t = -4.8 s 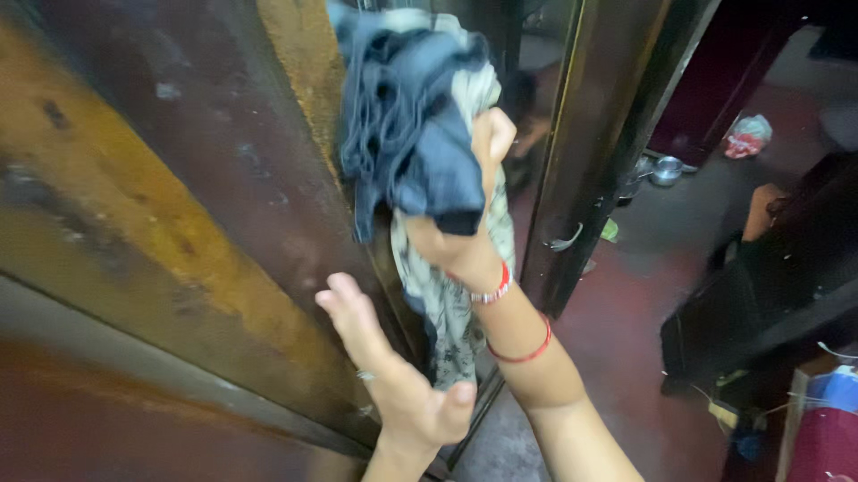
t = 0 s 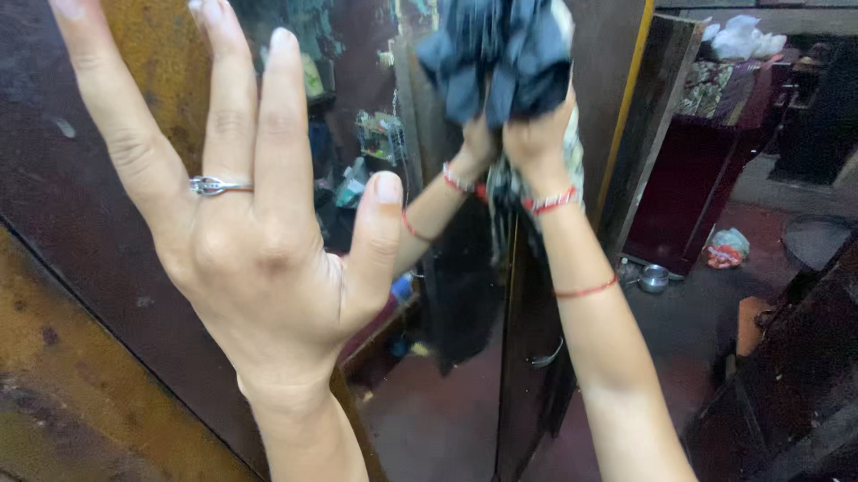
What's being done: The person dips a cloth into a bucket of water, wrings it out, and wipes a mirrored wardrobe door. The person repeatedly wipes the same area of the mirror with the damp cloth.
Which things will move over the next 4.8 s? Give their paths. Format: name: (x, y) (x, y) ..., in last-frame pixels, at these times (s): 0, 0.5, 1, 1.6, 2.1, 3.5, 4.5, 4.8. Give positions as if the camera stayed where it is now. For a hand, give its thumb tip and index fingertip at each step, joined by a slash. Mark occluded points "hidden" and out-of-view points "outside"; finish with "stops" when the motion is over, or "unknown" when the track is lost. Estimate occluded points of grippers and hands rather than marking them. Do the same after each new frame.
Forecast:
dark blue and patterned cream cloth: (530, 80) (464, 233) (365, 243) (534, 113) (498, 109) (397, 400) (421, 335) (417, 466)
left hand: (399, 158)/(275, 33) (361, 280)/(219, 3) (278, 344)/(170, 20) (329, 138)/(233, 23) (327, 133)/(219, 23) (346, 233)/(316, 124) (424, 368)/(347, 252) (419, 362)/(347, 277)
right hand: (505, 76)/(522, 42) (348, 38)/(367, 7) (325, 266)/(334, 204) (521, 74)/(541, 36) (472, 139)/(496, 98) (397, 376)/(378, 328) (410, 354)/(424, 313) (384, 443)/(402, 402)

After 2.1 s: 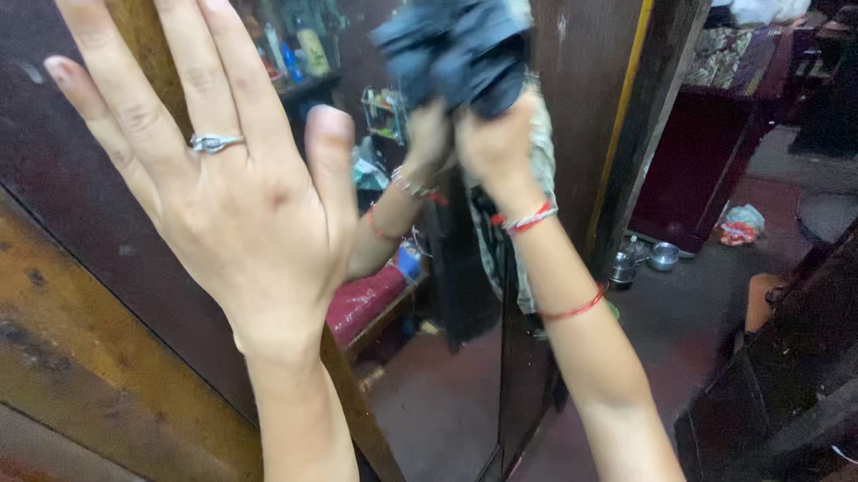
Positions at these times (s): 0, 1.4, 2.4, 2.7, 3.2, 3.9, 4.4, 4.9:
dark blue and patterned cream cloth: (485, 87) (387, 366) (411, 308) (407, 429) (391, 344) (406, 261) (481, 277) (367, 317)
left hand: (306, 107)/(203, 2) (320, 197)/(294, 98) (398, 325)/(329, 220) (398, 323)/(330, 244) outside/(280, 266) (389, 335)/(339, 293) (380, 334)/(339, 295) (370, 397)/(323, 332)
right hand: (461, 117)/(484, 76) (387, 344)/(369, 300) (400, 326)/(414, 287) (377, 408)/(393, 370) (366, 350)/(374, 305) (403, 266)/(411, 240) (476, 278)/(489, 254) (343, 351)/(353, 311)

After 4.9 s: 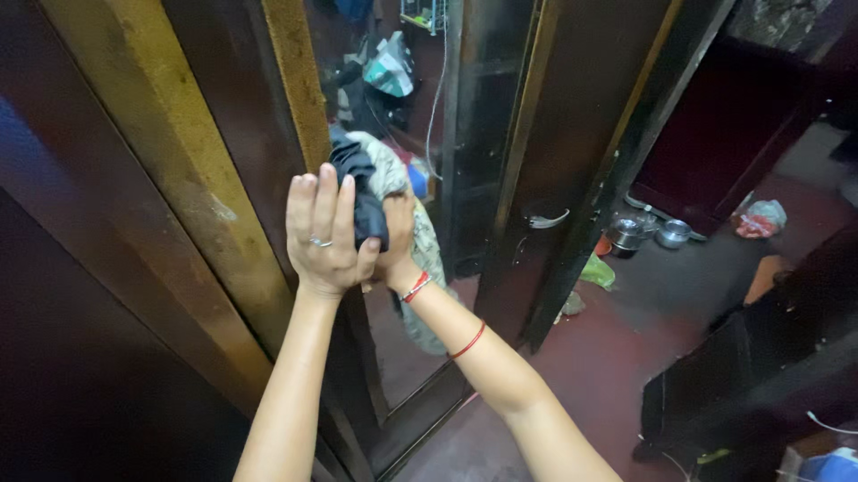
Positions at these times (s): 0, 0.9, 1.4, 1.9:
dark blue and patterned cream cloth: (379, 194) (465, 196) (458, 261) (362, 339)
left hand: (373, 238)/(342, 174) (378, 221)/(354, 180) (373, 204)/(355, 179) (374, 233)/(361, 192)
right hand: (352, 220)/(367, 186) (454, 192)/(481, 165) (447, 262)/(459, 241) (355, 335)/(358, 295)

